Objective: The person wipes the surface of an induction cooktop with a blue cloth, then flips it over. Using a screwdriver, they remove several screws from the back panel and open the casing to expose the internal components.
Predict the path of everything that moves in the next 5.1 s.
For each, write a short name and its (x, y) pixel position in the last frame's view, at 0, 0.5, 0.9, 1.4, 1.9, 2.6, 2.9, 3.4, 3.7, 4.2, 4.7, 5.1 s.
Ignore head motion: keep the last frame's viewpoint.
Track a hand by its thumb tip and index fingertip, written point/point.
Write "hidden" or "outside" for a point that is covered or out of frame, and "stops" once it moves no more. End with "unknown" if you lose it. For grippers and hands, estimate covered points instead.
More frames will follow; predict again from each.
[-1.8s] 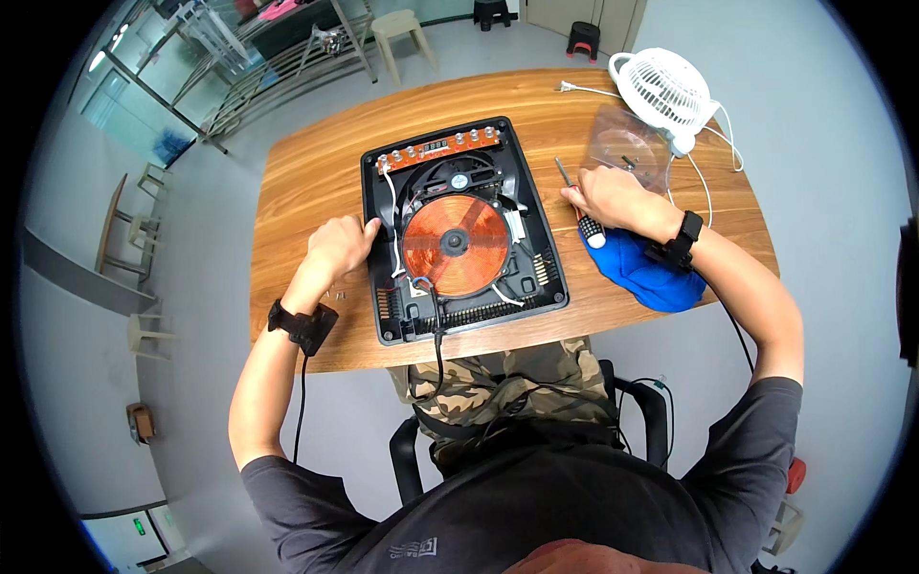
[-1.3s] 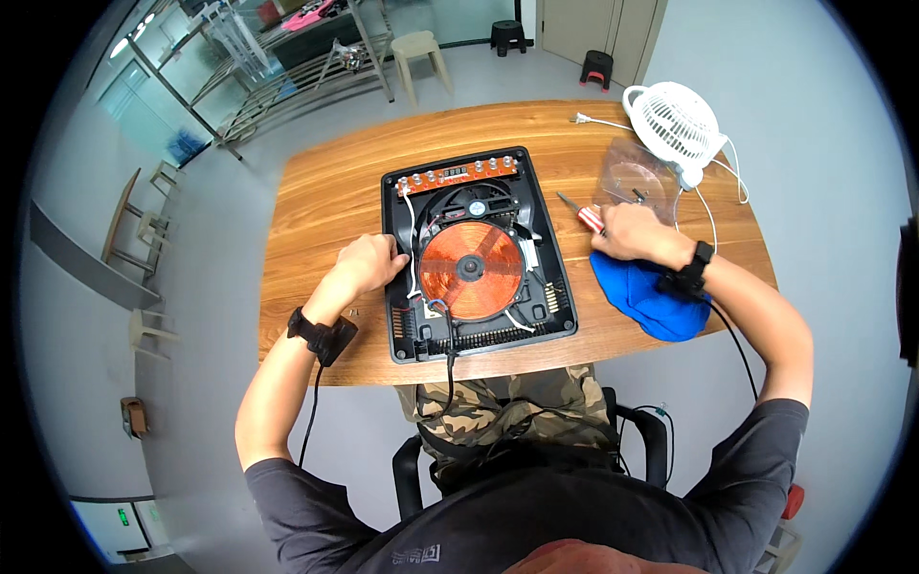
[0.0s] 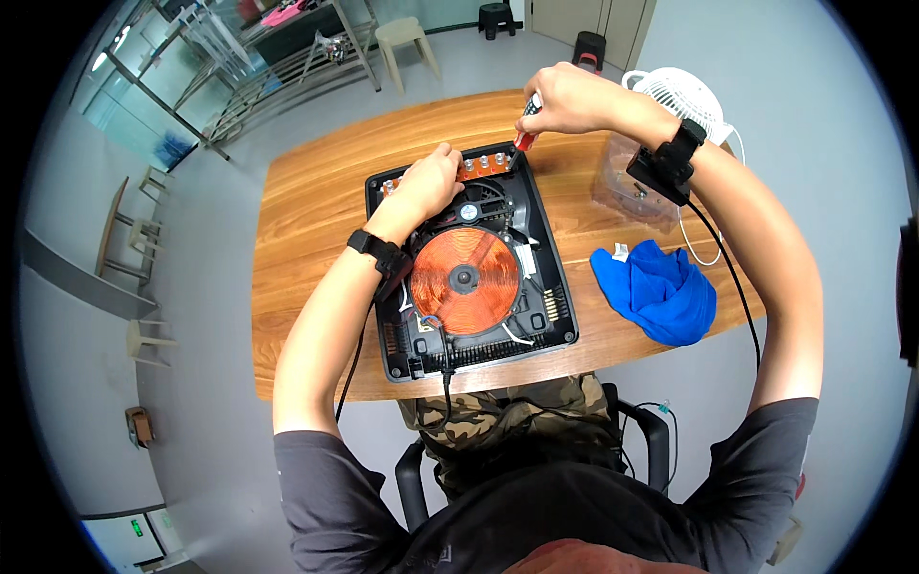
red and white handled screwdriver: (526, 135) (523, 132) (520, 132) (519, 133) (517, 133) (515, 128) (513, 128) (501, 126) (502, 114) (493, 110) (499, 108) (503, 114)
left hand: (458, 187)/(454, 168) (459, 181)/(455, 169) (450, 181)/(456, 169) (445, 178)/(455, 167) (442, 177)/(455, 166) (447, 182)/(455, 167) (453, 181)/(453, 167) (478, 154)/(473, 137) (515, 132)/(512, 126) (514, 128)/(500, 119) (520, 124)/(502, 122) (515, 131)/(503, 120)
right hand: (523, 124)/(541, 110) (522, 123)/(540, 111) (517, 119)/(533, 103) (516, 119)/(535, 105) (514, 119)/(534, 105) (500, 116)/(525, 102) (512, 124)/(515, 102) (511, 131)/(502, 107) (493, 125)/(497, 93) (474, 102)/(501, 92) (479, 94)/(506, 84) (492, 97)/(499, 81)

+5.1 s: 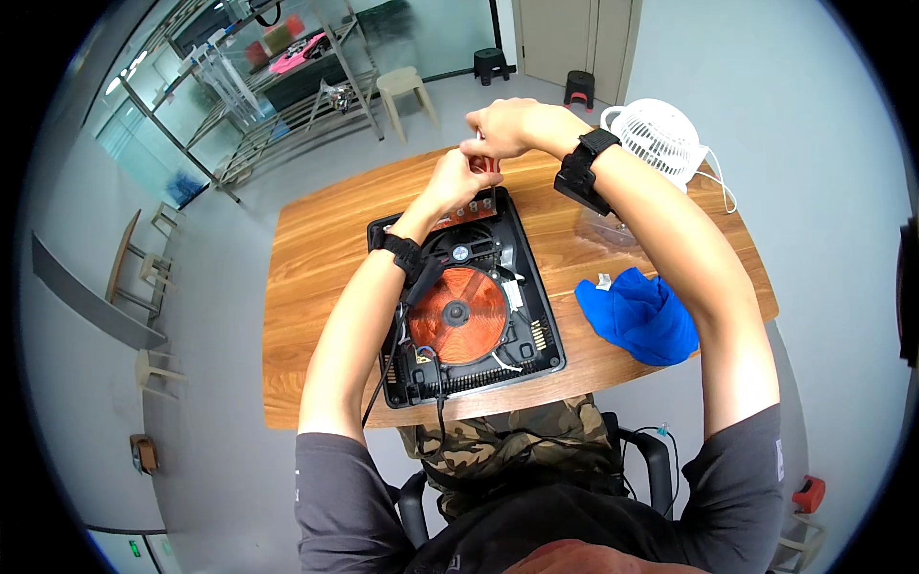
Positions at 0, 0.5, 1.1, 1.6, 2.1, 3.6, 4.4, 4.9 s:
red and white handled screwdriver: (488, 164) (481, 169) (484, 173) (479, 171) (477, 168) (481, 168) (488, 171) (460, 158)
left hand: (500, 179)/(490, 169) (499, 181)/(483, 173) (498, 189)/(485, 173) (503, 181)/(491, 173) (501, 187)/(487, 178) (500, 192)/(478, 181) (489, 213)/(484, 205) (377, 232)/(375, 229)
right hand: (476, 149)/(484, 133) (471, 150)/(481, 132) (465, 152)/(484, 142) (473, 157)/(482, 134) (463, 163)/(483, 147) (467, 160)/(487, 146) (475, 155)/(495, 143) (447, 136)/(466, 115)

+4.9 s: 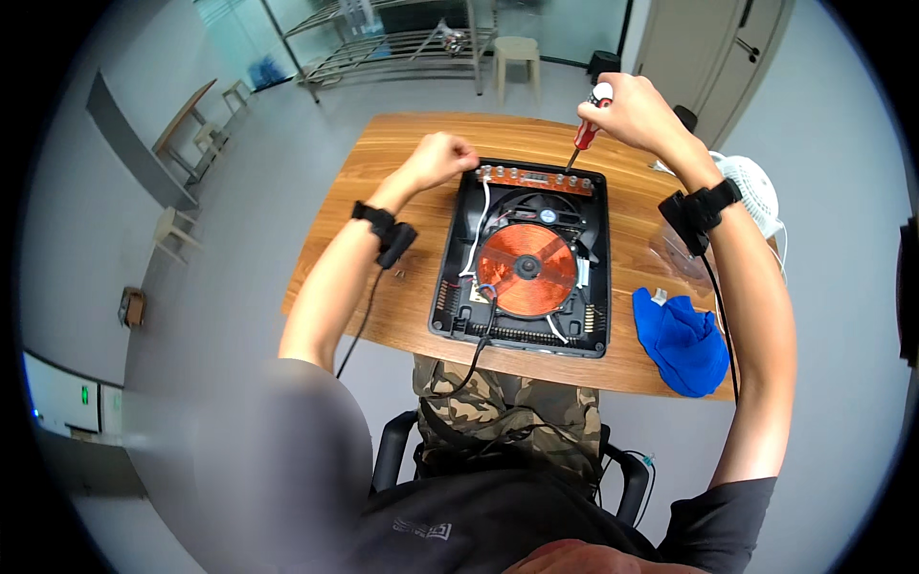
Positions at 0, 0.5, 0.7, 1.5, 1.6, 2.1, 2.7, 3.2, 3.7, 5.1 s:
red and white handled screwdriver: (586, 132) (515, 141) (506, 144) (490, 130) (492, 128) (484, 131) (483, 135) (488, 129) (494, 129) (481, 126)
left hand: (471, 167)/(470, 164) (385, 246)/(386, 246) (386, 244)/(387, 243) (458, 167)/(467, 147) (478, 154)/(486, 135) (486, 145)/(485, 137) (486, 147)/(483, 140) (488, 144)/(484, 138) (498, 145)/(486, 134) (501, 141)/(491, 129)
right hand: (585, 108)/(603, 98) (505, 124)/(525, 112) (496, 127)/(516, 114) (480, 108)/(504, 100) (480, 107)/(501, 98) (471, 113)/(487, 102) (470, 115)/(488, 104) (476, 111)/(497, 101) (475, 114)/(505, 103) (468, 114)/(491, 108)

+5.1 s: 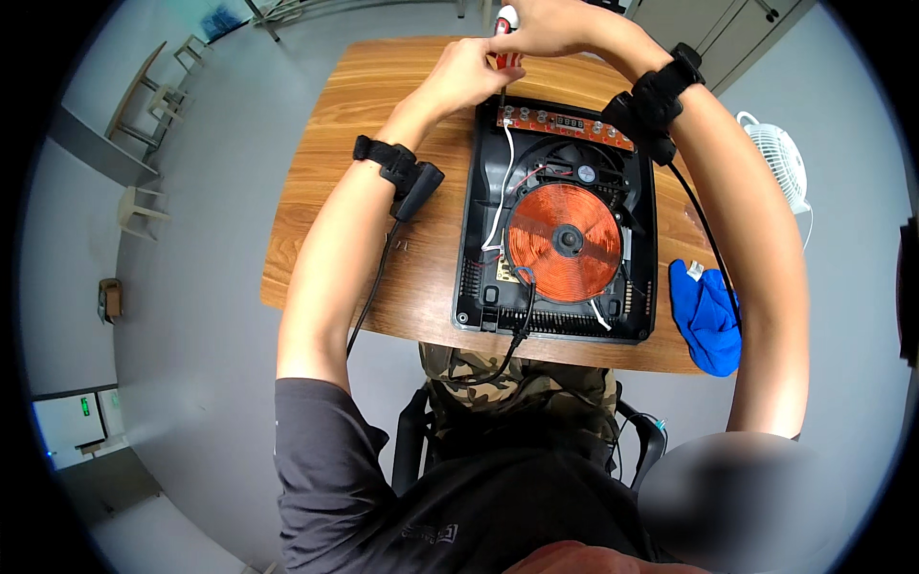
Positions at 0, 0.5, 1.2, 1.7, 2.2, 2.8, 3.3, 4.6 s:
red and white handled screwdriver: (504, 56) (495, 54) (499, 56) (490, 59) (508, 60) (516, 57) (531, 57) (548, 64)
left hand: (528, 76)/(512, 60) (517, 75)/(497, 59) (508, 79)/(478, 62) (499, 73)/(482, 72) (498, 86)/(487, 70) (490, 105)/(490, 99) stops
right hand: (493, 41)/(520, 35) (489, 34)/(522, 31) (480, 33)/(501, 26) (479, 35)/(495, 32) (490, 25)/(505, 25) (502, 29)/(518, 30) (515, 32)/(533, 30) (532, 33)/(558, 55)

